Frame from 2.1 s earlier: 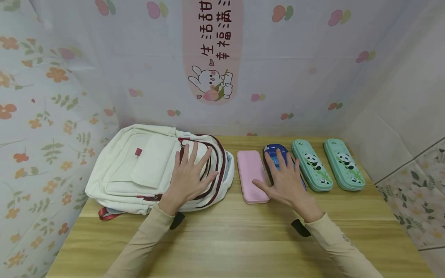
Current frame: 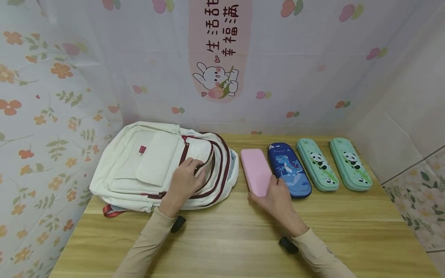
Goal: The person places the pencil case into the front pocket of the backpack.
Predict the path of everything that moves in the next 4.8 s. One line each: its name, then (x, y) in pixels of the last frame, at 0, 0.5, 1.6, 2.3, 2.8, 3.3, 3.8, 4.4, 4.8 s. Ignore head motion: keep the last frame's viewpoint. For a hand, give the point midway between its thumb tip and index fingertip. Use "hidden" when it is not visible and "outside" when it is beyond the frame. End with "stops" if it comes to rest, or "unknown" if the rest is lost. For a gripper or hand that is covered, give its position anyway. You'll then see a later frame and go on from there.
pink pencil case: (257, 173) (255, 165) (225, 163) (204, 170) (193, 173) (188, 173) (185, 173) stops
left hand: (205, 167) (199, 161) (174, 152) (168, 153) (167, 153) (166, 154) stops
right hand: (264, 187) (264, 178) (240, 175) (220, 175) (209, 174) (202, 173) (195, 174) (188, 177) (190, 177)

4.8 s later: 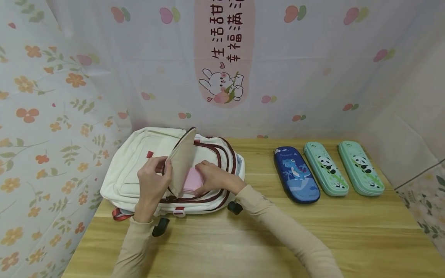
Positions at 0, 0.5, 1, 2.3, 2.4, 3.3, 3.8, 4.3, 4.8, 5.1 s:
blue dinosaur pencil case: (296, 175) (296, 175) (296, 175) (294, 171) (293, 172) (294, 172) (296, 171) (294, 168) (279, 162) (264, 160)
right hand: (196, 181) (214, 174) (233, 168) (289, 177) (292, 179) (307, 190) (307, 188) (306, 182) (293, 176) (278, 174)

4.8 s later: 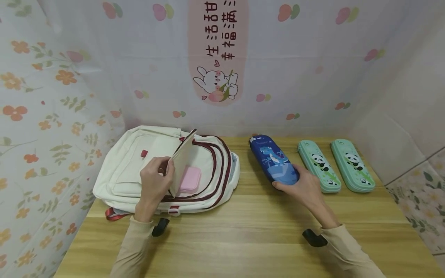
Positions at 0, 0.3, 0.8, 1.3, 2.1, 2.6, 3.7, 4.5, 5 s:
blue dinosaur pencil case: (274, 160) (258, 158) (237, 161) (222, 161) (215, 157) (209, 154) (198, 154) (192, 155) (194, 154)
right hand: (287, 174) (273, 171) (252, 172) (239, 169) (233, 160) (229, 154) (213, 153) (202, 153) (203, 154)

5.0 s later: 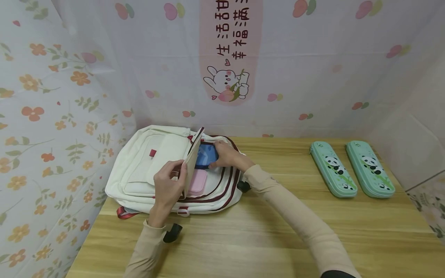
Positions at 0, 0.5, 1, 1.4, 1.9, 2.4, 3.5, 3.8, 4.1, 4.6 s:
green panda pencil case: (334, 168) (334, 168) (334, 168) (334, 168) (334, 168) (334, 168) (335, 167) (326, 163) (312, 161) (285, 161)
right hand: (213, 155) (228, 153) (253, 152) (276, 156) (302, 159) (333, 171) (350, 185) (342, 181) (329, 177) (302, 176)

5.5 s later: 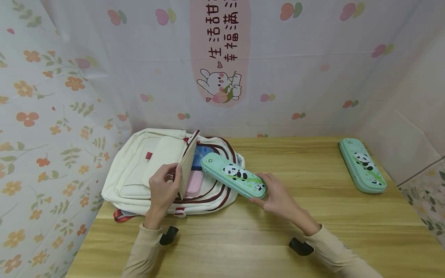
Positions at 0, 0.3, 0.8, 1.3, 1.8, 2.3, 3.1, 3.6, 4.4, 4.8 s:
green panda pencil case: (234, 175) (226, 179) (224, 178) (218, 174) (210, 172) (202, 172) (196, 173) stops
left hand: (182, 167) (181, 167) (180, 163) (183, 159) (186, 158) (187, 158) (188, 159) stops
right hand: (254, 188) (250, 189) (249, 184) (245, 177) (237, 174) (226, 174) (208, 174) (207, 174) (231, 168) (253, 165)

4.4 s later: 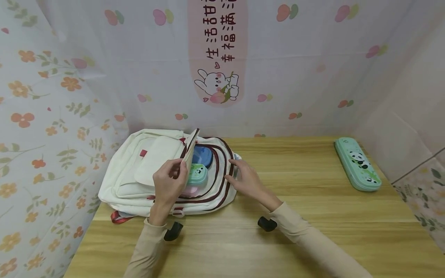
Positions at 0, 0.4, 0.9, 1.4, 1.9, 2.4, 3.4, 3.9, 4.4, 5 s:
green panda pencil case: (358, 164) (358, 164) (358, 164) (358, 164) (357, 162) (357, 162) (356, 162) (341, 155) (308, 147) (271, 146)
right hand: (229, 168) (251, 164) (284, 164) (324, 168) (363, 170) (375, 177) (374, 181) (358, 173) (326, 164) (292, 160)

